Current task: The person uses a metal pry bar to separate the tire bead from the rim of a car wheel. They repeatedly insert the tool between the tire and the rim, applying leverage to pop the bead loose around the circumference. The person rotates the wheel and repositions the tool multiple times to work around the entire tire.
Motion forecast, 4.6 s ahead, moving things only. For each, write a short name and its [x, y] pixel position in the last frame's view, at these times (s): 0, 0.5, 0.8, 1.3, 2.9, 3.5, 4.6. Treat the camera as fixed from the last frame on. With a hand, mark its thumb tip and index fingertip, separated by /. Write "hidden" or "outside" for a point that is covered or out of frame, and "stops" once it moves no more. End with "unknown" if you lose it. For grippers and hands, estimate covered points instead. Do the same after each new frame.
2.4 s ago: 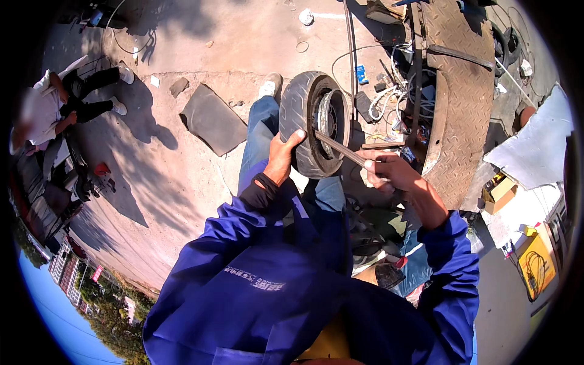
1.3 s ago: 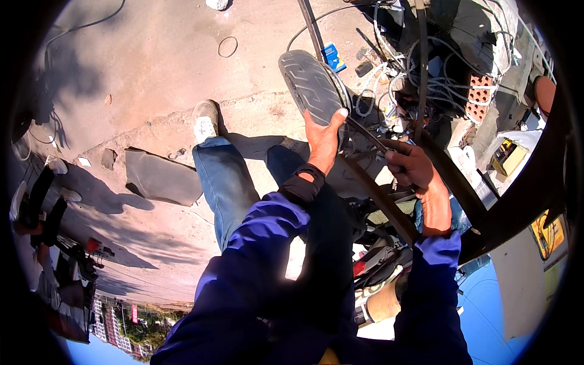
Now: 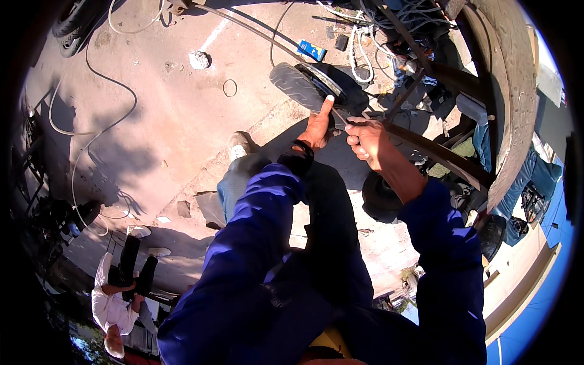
flat metal pry bar: [341, 117] [338, 134] [322, 137] [332, 144] [325, 127] [322, 123] [321, 128]
left hand: [329, 97]/[332, 106] [335, 102]/[349, 107] [320, 108]/[342, 117] [324, 115]/[348, 123] [321, 135]/[315, 130] unknown
right hand: [346, 127]/[344, 122] [338, 148]/[342, 137] [318, 160]/[325, 148] [327, 166]/[336, 152] [313, 143]/[333, 132] [313, 139]/[332, 127] [310, 140]/[325, 130]

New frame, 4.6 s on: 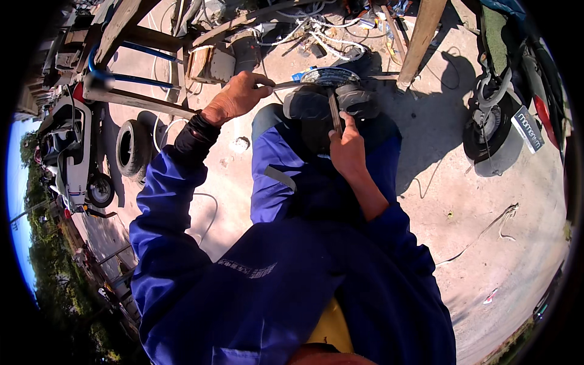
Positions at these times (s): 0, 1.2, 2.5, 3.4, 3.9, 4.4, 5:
small black tire on silver rim: [328, 96] [332, 101] [343, 93] [342, 95] [338, 94] [345, 104] [343, 99]
flat metal pry bar: [335, 113] [350, 112] [367, 102] [357, 81] [345, 93] [342, 110] [373, 98]
flat metal pry bar: [285, 85] [331, 114] [351, 101] [350, 101] [351, 105] stops
left hand: [267, 91]/[270, 87] [331, 140]/[325, 122] [347, 139]/[343, 115] [343, 136]/[340, 114] [350, 137]/[345, 118] [354, 146]/[350, 134] [346, 140]/[346, 132]
right hand: [332, 131]/[343, 113] [355, 135]/[358, 120] [376, 130]/[375, 111] [373, 90]/[368, 80] [353, 107]/[356, 93] [343, 146]/[349, 128] [390, 121]/[386, 106]

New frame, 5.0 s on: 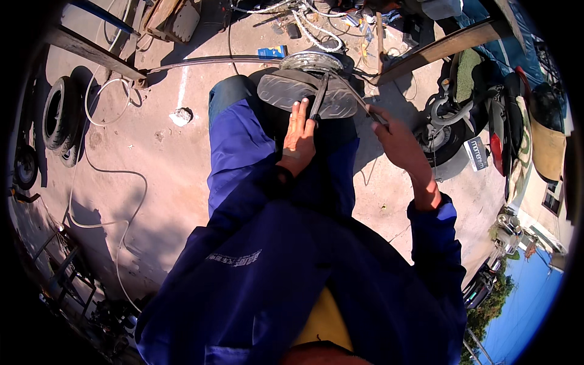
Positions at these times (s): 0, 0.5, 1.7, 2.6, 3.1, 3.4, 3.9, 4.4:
small black tire on silver rim: [308, 87] [310, 85] [308, 85] [306, 83] [306, 80] [309, 81] [318, 81] [326, 82]
flat metal pry bar: [360, 99] [363, 79] [366, 95] [348, 74] [349, 85] [342, 99] [338, 100] [337, 98]
flat metal pry bar: [319, 97] [321, 94] [322, 94] [323, 92] [323, 91] [322, 95] [305, 81] [319, 65]
left hand: [310, 129]/[313, 122] [311, 127]/[315, 119] [314, 125]/[317, 120] [317, 122]/[319, 114] [317, 122]/[321, 109] [315, 123]/[319, 109] [293, 106]/[299, 88] [303, 69]/[299, 65]
right hand: [373, 124]/[369, 109] [382, 93]/[373, 85] [375, 104]/[365, 90] [369, 84]/[361, 80] [363, 105]/[355, 91] [344, 128]/[344, 110] [337, 128]/[338, 108] [334, 129]/[335, 107]

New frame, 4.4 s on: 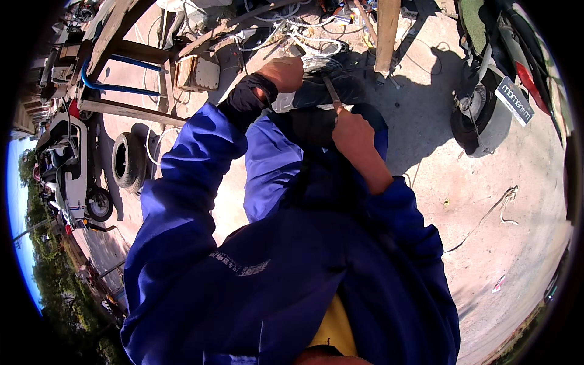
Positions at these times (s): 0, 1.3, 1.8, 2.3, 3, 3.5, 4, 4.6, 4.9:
flat metal pry bar: [333, 94] [351, 77] [337, 94] [337, 109] [345, 83] [343, 95] [339, 101] [357, 92] [340, 92]
flat metal pry bar: [306, 71] [323, 89] [318, 92] [319, 102] [323, 92] [323, 100] [320, 104] [344, 92] [324, 92]
left hand: [292, 81]/[291, 78] [334, 122]/[336, 103] [330, 120]/[316, 99] [326, 133]/[319, 115] [328, 124]/[324, 100] [323, 131]/[322, 106] [317, 138]/[318, 115] [339, 123]/[343, 102] [317, 126]/[321, 105]
right hand: [340, 123]/[337, 103] [369, 84]/[370, 79] [345, 124]/[345, 105] [335, 146]/[339, 125] [361, 90]/[360, 87] [350, 112]/[352, 102] [344, 137]/[346, 116] [365, 123]/[364, 107] [343, 119]/[343, 108]

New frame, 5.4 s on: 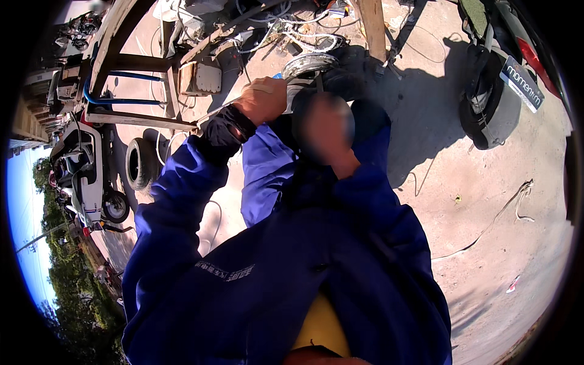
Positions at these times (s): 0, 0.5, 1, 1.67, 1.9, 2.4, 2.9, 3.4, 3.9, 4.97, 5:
small black tire on silver rim: [312, 79] [316, 76] [314, 88] [312, 88] [313, 87] [308, 88] [310, 91] [313, 92] [313, 94] [310, 84] [310, 84]
flat metal pry bar: [320, 86] [321, 83] [327, 93] [335, 84] [343, 74] [320, 72] [333, 86] [334, 85] [335, 99] [325, 79] [325, 79]
flat metal pry bar: [297, 81] [297, 86] [306, 96] [315, 90] [317, 87] [316, 88] [316, 93] [317, 94] [314, 99] [310, 84] [309, 84]
left hand: [280, 96]/[278, 93] [295, 106]/[293, 93] [324, 126]/[303, 104] [323, 119]/[314, 98] [327, 115]/[318, 94] [326, 117]/[317, 97] [321, 126]/[313, 104] [320, 124]/[314, 102] [316, 133]/[312, 107] [318, 114]/[310, 88] [318, 114]/[310, 88]
right hand: [310, 118]/[314, 103] [310, 115]/[327, 94] [324, 125]/[335, 106] [346, 99]/[349, 89] [359, 83]/[362, 81] [333, 81]/[341, 84] [339, 103]/[344, 97] [343, 103]/[342, 95] [343, 120]/[346, 108] [343, 87]/[340, 78] [341, 85]/[338, 77]

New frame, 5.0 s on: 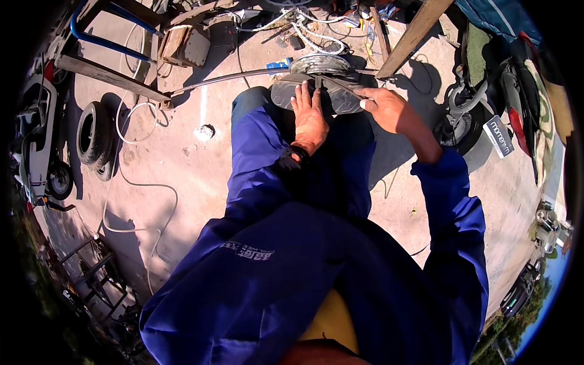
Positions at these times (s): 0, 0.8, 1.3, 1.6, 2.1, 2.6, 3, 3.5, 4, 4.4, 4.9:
flat metal pry bar: [347, 89] [331, 93] [336, 70] [329, 85] [336, 101] [344, 93] [337, 93] [335, 105] [336, 97] [353, 96] [372, 64]
flat metal pry bar: [318, 85] [316, 87] [322, 86] [323, 90] [323, 94] [328, 94] [326, 93] [327, 101] [326, 95] [332, 92] [335, 85]
left hand: [317, 116]/[317, 89] [329, 112]/[321, 93] [320, 111]/[318, 97] [323, 116]/[321, 101] [332, 119]/[326, 99] [329, 120]/[329, 102] [331, 120]/[327, 101] [338, 128]/[331, 112] [334, 122]/[329, 104] [336, 119]/[335, 101] [343, 116]/[339, 96]
right hand: [363, 100]/[358, 91] [343, 121]/[340, 106] [347, 79]/[344, 74] [342, 104]/[338, 93] [351, 134]/[347, 117] [360, 118]/[352, 100] [347, 109]/[340, 94] [341, 129]/[340, 110] [343, 116]/[343, 100] [371, 111]/[365, 99] [405, 78]/[410, 75]

